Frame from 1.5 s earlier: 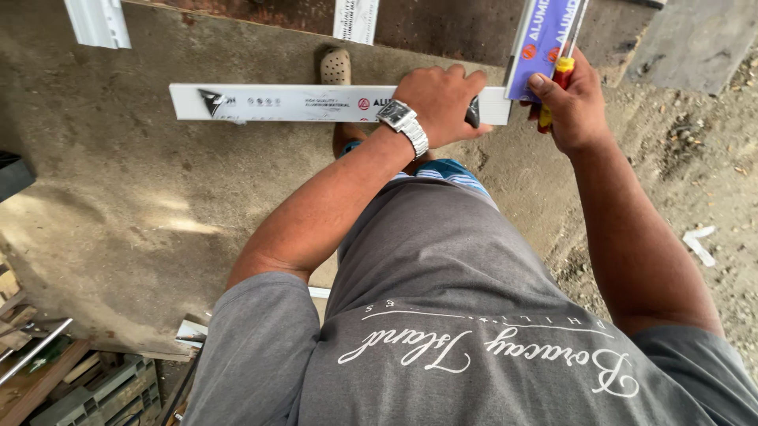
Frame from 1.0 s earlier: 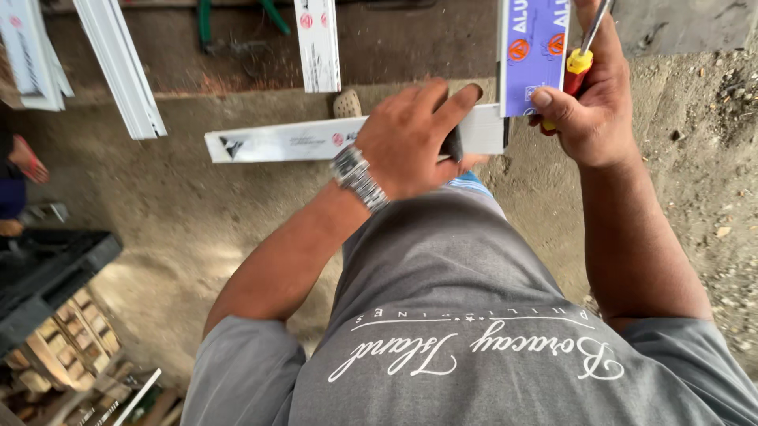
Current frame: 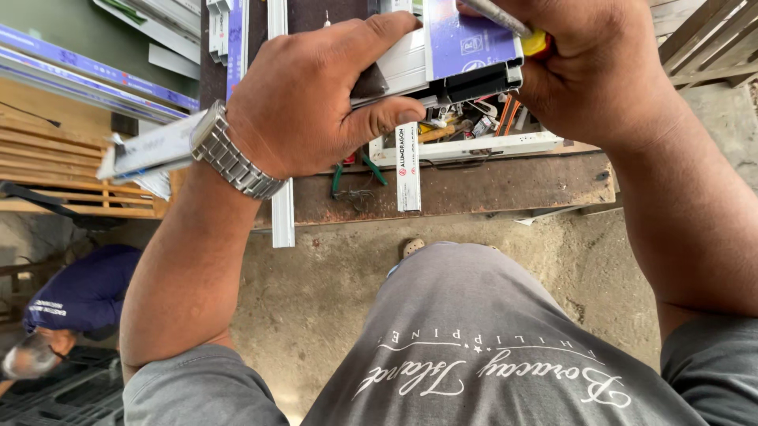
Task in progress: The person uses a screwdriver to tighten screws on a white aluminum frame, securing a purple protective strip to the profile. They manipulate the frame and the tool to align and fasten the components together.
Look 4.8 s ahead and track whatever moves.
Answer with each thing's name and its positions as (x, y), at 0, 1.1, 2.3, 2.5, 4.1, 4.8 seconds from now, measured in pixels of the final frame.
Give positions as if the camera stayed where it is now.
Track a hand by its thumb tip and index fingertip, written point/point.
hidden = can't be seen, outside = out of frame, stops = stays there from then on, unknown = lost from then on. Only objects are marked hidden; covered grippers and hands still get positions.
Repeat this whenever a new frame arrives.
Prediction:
red and yellow screwdriver: (531, 40) (493, 73) (533, 89) (547, 109) (541, 126) (549, 123)
white aluminum profile with black corner pieces: (225, 124) (222, 111) (212, 121) (211, 120) (178, 169) (190, 168)
aluminum profile with purple film: (471, 41) (444, 47) (370, 54) (373, 53) (377, 65) (385, 73)
left hand: (418, 120)/(408, 15) (420, 126)/(396, 29) (356, 160)/(349, 61) (359, 159)/(350, 61) (356, 190)/(355, 86) (367, 197)/(366, 87)
right hand: (490, 53)/(478, 19) (451, 70)/(451, 35) (551, 111)/(545, 72) (563, 128)/(566, 89) (598, 127)/(598, 88) unknown

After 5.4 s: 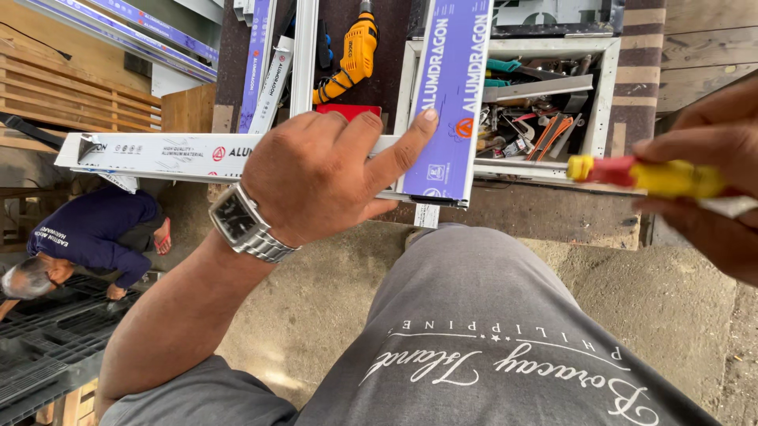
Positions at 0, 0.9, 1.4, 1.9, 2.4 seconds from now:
red and yellow screwdriver: (610, 170) (512, 249) (517, 258) (502, 255) (478, 270)
white aluminum profile with black corner pieces: (231, 157) (309, 213) (328, 222) (317, 219) (342, 238)
aluminum profile with purple film: (452, 95) (458, 146) (465, 188) (452, 202) (438, 216)
left hand: (402, 208)/(439, 111) (413, 231)/(443, 216) (430, 235)/(460, 225) (422, 251)/(437, 224) (383, 253)/(393, 238)
right hand: (646, 191)/(639, 160) (535, 265)/(514, 239) (527, 268)/(517, 254) (513, 268)/(503, 249) (492, 281)/(480, 262)

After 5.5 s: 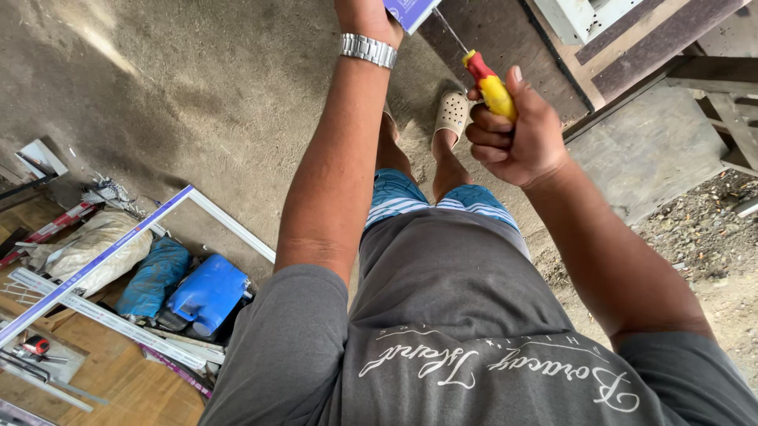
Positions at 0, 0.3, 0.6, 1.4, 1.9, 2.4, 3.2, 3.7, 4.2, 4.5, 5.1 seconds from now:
red and yellow screwdriver: (477, 69) (483, 63) (475, 62) (465, 77) (483, 61) (481, 63) (494, 53) (501, 44) (534, 36) outside outside
aluminum profile with purple film: hidden hidden hidden (407, 4) outside outside outside outside outside stops
right hand: (517, 72)/(491, 97) (500, 96)/(507, 74) (501, 81)/(475, 78) (484, 92)/(481, 66) (492, 93)/(491, 65) (496, 70)/(495, 51) (507, 70)/(505, 53) (511, 56)/(502, 49) (545, 61)/(538, 44) outside outside

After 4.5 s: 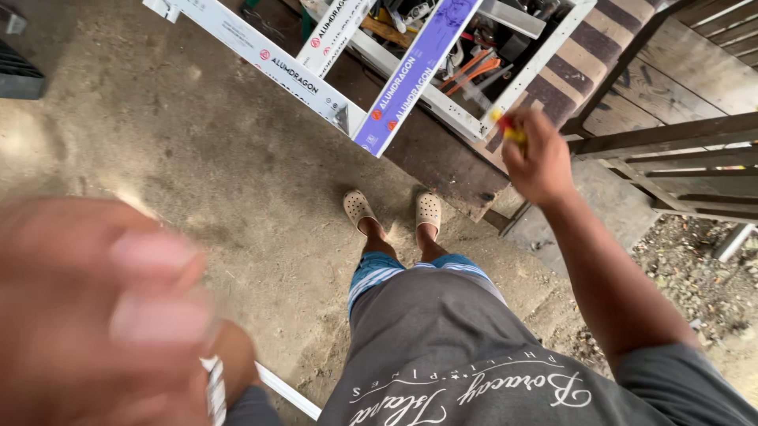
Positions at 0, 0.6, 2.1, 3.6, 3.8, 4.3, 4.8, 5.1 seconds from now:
red and yellow screwdriver: (503, 123) (493, 112) (448, 127) (411, 155) (411, 152) (407, 153) (413, 157) (423, 165)
white aluminum profile with black corner pieces: (263, 56) (263, 56) (263, 56) hidden hidden hidden (342, 103) (348, 99)
aluminum profile with purple film: (420, 71) (420, 71) (420, 71) (377, 122) (376, 125) (377, 118) (386, 107) (389, 109)
left hand: (343, 127)/(340, 64) (291, 136)/(276, 87) unknown
right hand: (515, 141)/(510, 128) (518, 114)/(501, 100) (480, 119)/(467, 108) (422, 175)/(424, 150) (434, 161)/(424, 159) (425, 167)/(423, 155) (437, 153)/(421, 175) (433, 183)/(438, 171)

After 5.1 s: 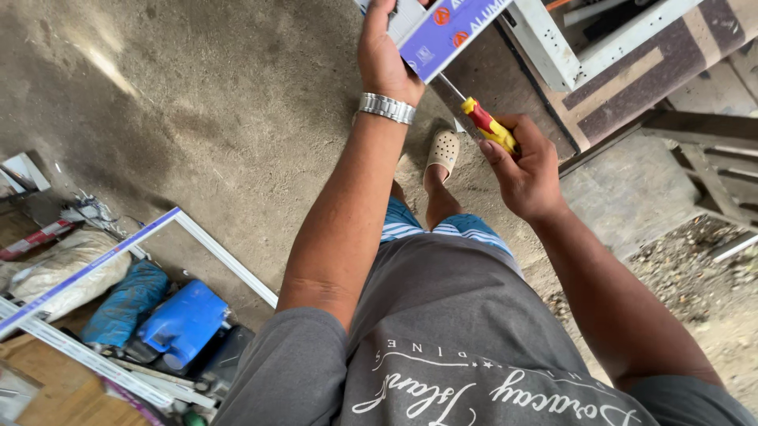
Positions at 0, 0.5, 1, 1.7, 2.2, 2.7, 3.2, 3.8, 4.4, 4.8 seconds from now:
red and yellow screwdriver: (477, 115) (479, 106) (478, 93) (474, 88) (480, 77) (482, 86) (477, 89) (482, 94) (488, 94) (483, 100)
white aluminum profile with black corner pieces: (403, 17) (339, 9) (361, 17) outside outside outside outside outside outside outside
aluminum profile with purple film: (454, 31) (399, 28) (414, 34) outside outside outside outside outside outside outside
right hand: (484, 141)/(494, 126) (488, 135)/(500, 112) (483, 116)/(490, 100) (481, 111)/(478, 79) (491, 98)/(496, 75) (487, 93)/(491, 83) (498, 89)/(483, 91) (506, 93)/(478, 88) (495, 115)/(503, 95) (484, 113)/(485, 98)

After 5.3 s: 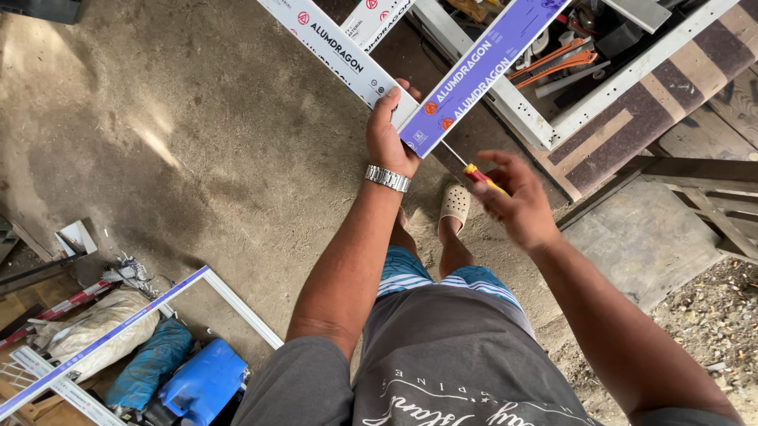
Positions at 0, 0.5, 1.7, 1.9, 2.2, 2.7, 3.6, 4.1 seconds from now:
red and yellow screwdriver: (476, 175) (476, 178) (477, 190) (473, 192) (481, 191) (480, 184) (475, 185) (484, 187)
white aluminum profile with black corner pieces: (327, 43) (326, 52) (351, 73) (353, 78) (361, 77) (355, 77) (361, 85) (365, 83)
aluminum profile with purple film: (486, 66) (475, 81) (457, 108) (454, 113) (461, 112) (453, 113) stops
right hand: (480, 185)/(482, 163) (478, 196)/(484, 181) (489, 209)/(496, 184) (486, 207)/(484, 193) (483, 212)/(490, 185) (484, 208)/(487, 174) (486, 200)/(484, 178) (489, 200)/(497, 177)

